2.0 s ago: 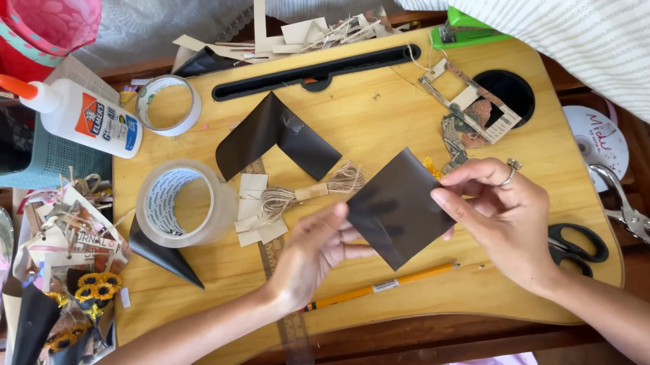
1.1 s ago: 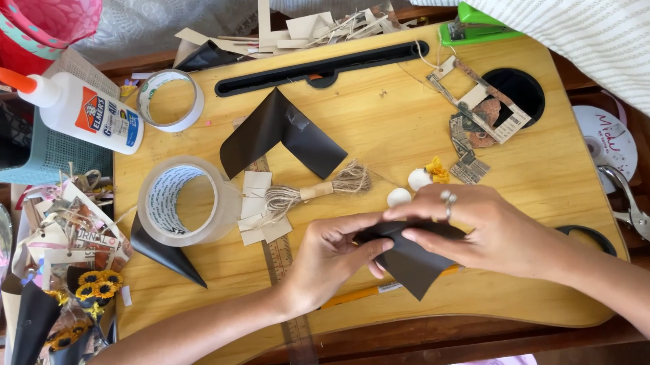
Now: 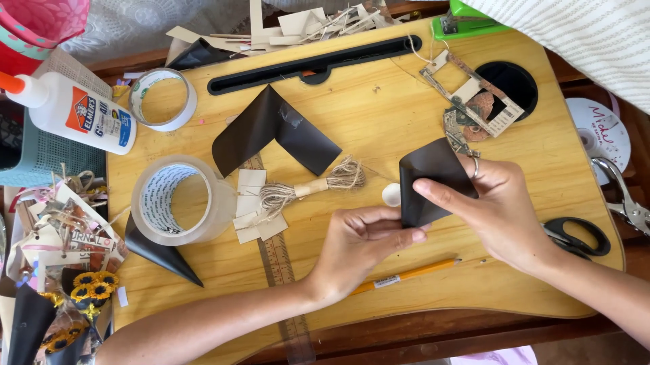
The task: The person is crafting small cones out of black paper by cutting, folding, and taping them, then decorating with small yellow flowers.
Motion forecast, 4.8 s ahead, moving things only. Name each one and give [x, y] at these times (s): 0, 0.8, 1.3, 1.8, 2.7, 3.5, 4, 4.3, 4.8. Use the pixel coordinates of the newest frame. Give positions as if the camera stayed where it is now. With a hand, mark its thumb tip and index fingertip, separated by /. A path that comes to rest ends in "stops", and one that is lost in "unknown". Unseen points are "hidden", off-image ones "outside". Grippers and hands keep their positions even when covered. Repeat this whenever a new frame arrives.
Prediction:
black paper square: [435, 180] [416, 139] [412, 149] [407, 131] [425, 180] [432, 156] [430, 142] [431, 141] [435, 150]
left hand: [422, 243]/[426, 216] [410, 186]/[411, 180] [421, 182]/[415, 193] [438, 166]/[445, 169] [419, 221]/[429, 200] [417, 226]/[429, 209] [404, 212]/[418, 185] [419, 217]/[425, 192] [425, 230]/[432, 214]
right hand: [422, 189]/[419, 186] [424, 218]/[424, 196] [454, 195]/[466, 174] [475, 158]/[486, 158] [427, 213]/[415, 176] [429, 173]/[432, 175] [429, 150]/[438, 155] [422, 149]/[433, 152] [431, 173]/[437, 170]

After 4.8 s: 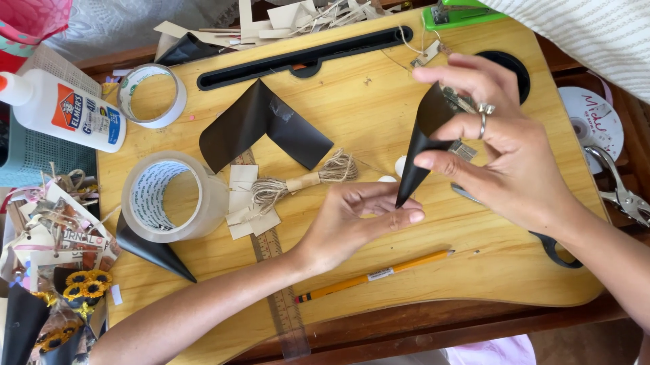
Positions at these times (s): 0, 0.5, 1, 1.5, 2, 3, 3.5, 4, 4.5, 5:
black paper square: [425, 140] [410, 161] [394, 177] [339, 185] [373, 181] [377, 140] [378, 147] [382, 144] [405, 165] [404, 171]
yellow sunflower cluster on foam ball: [403, 165] [403, 165] [403, 165] [403, 165] [412, 200] [378, 174] [387, 134] [393, 129] [426, 152] [422, 192]
left hand: [416, 221]/[423, 205] [426, 221]/[428, 177] [422, 202]/[401, 212] [386, 201]/[342, 226] [410, 195]/[405, 178] [422, 188]/[418, 191] [419, 172]/[417, 191] [426, 168]/[420, 189] [406, 214]/[410, 163] [403, 208]/[401, 169]
right hand: [420, 163]/[427, 160] [399, 207]/[415, 187] [377, 223]/[393, 203] [430, 186]/[403, 136] [417, 248]/[430, 195] [409, 188]/[384, 171] [395, 171]/[373, 84] [384, 162]/[369, 94] [415, 188]/[409, 110] [404, 246]/[416, 160]

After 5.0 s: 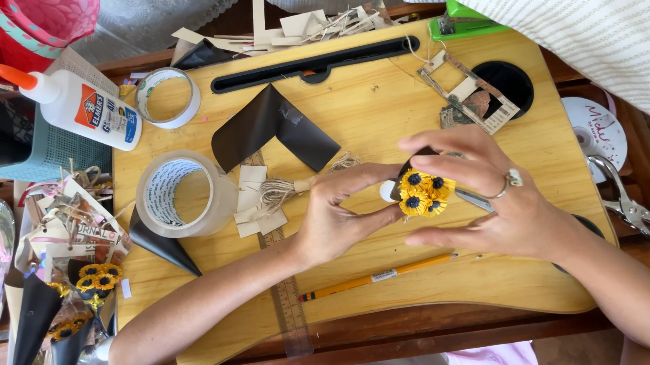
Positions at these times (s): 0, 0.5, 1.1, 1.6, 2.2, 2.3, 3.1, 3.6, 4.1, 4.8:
black paper square: [408, 172] [411, 162] [395, 168] [393, 171] [390, 163] [387, 169] [399, 188] [369, 210] [346, 225] [347, 213]
yellow sunflower cluster on foam ball: [425, 193] [411, 185] [401, 156] [411, 160] [421, 154] [416, 161] [425, 158] [415, 154] stops
left hand: [406, 208]/[405, 170] [406, 202]/[402, 166] [403, 190]/[402, 155] [406, 197]/[405, 159] [405, 193]/[408, 146] [409, 194]/[410, 156] [376, 184]/[398, 187] [333, 214]/[363, 210] [318, 246]/[347, 238] [338, 239]/[332, 239]
right hand: [407, 244]/[419, 160] [427, 191]/[411, 176] [431, 182]/[423, 141] [425, 186]/[409, 149] [439, 168]/[426, 140] [437, 174]/[420, 146] [433, 167]/[423, 139] [409, 238]/[412, 209] [369, 273]/[356, 257] [371, 253]/[360, 235]

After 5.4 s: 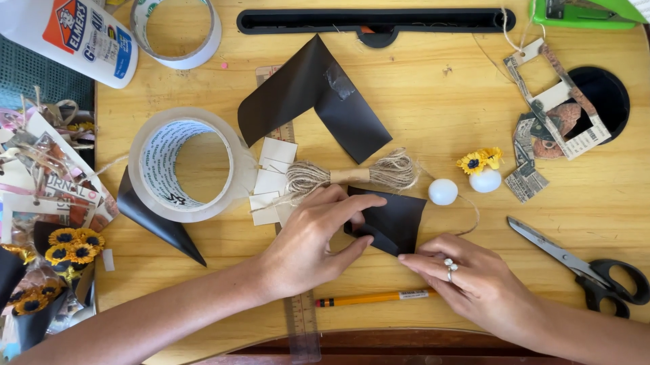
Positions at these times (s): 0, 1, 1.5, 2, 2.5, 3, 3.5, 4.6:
black paper square: [388, 221] [397, 216] [402, 238] [408, 237] stops
left hand: [370, 238]/[383, 204] [372, 288]/[390, 261] [371, 322]/[398, 289] [373, 328]/[400, 283] [371, 325]/[405, 283] [373, 329]/[404, 278] [365, 327]/[401, 279] [360, 331]/[403, 282]
right hand: [418, 270]/[401, 255] [444, 258]/[416, 244] [442, 302]/[410, 276] [447, 316]/[423, 293] [442, 307]/[410, 278] [449, 303]/[416, 275] [448, 308]/[409, 291] [472, 300]/[431, 283]

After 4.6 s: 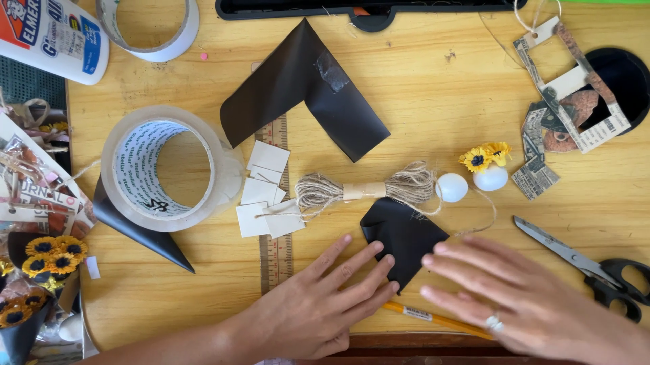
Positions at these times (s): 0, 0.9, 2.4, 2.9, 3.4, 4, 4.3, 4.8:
black paper square: [403, 239] [398, 236] [390, 235] stops
white foam ball: [451, 188] [451, 188] [468, 186] [483, 198] [485, 203] [491, 210] stops
left hand: [353, 336]/[398, 286] [343, 315]/[390, 287] [336, 323]/[388, 288] [336, 330]/[391, 289] [336, 331]/[385, 279] [339, 333]/[395, 283] [345, 335]/[388, 273] [349, 332]/[386, 273]
right hand: [472, 304]/[428, 290] [445, 264]/[426, 241] [407, 235]/[406, 230] [398, 265]/[388, 226] [400, 277]/[390, 226] [388, 283]/[388, 225] [404, 281]/[399, 218] [386, 238]/[389, 220]

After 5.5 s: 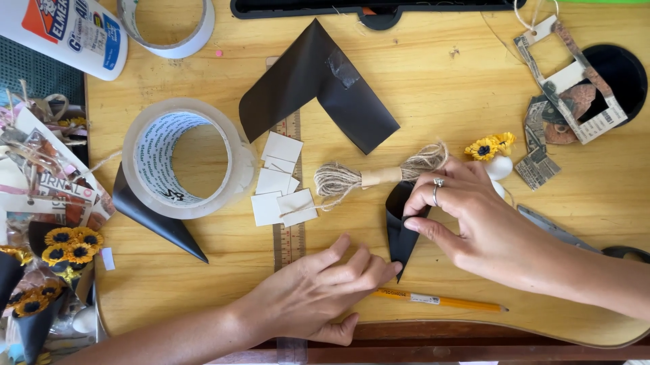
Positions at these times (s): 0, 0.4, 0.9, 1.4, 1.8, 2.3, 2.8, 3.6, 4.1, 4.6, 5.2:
black paper square: [402, 225] [403, 227] [424, 229] [460, 226] [463, 228] [453, 209] [436, 241] [445, 207] [456, 195] [448, 136] [443, 107]
yellow sunflower cluster on foam ball: [492, 153] [492, 153] [492, 153] [492, 153] [492, 153] [492, 153] [492, 153] [489, 246] [483, 233] [446, 168] [451, 103]
left hand: [355, 318]/[392, 257] [356, 315]/[396, 258] [466, 351]/[467, 219] [493, 282]/[469, 263] [472, 253]/[434, 258] [497, 233]/[447, 247] [479, 234]/[423, 250] [482, 240]/[493, 212] [479, 232]/[473, 230] [499, 208]/[499, 190] [488, 149]/[457, 164]
right hand: [408, 230]/[410, 226] [402, 236]/[403, 223] [438, 273]/[439, 253] [465, 270]/[472, 275] [467, 272]/[488, 279] [528, 285]/[520, 241] [519, 174]/[524, 124] [501, 269]/[537, 267] [514, 254]/[508, 225] [518, 244]/[530, 185] [497, 158]/[485, 122]

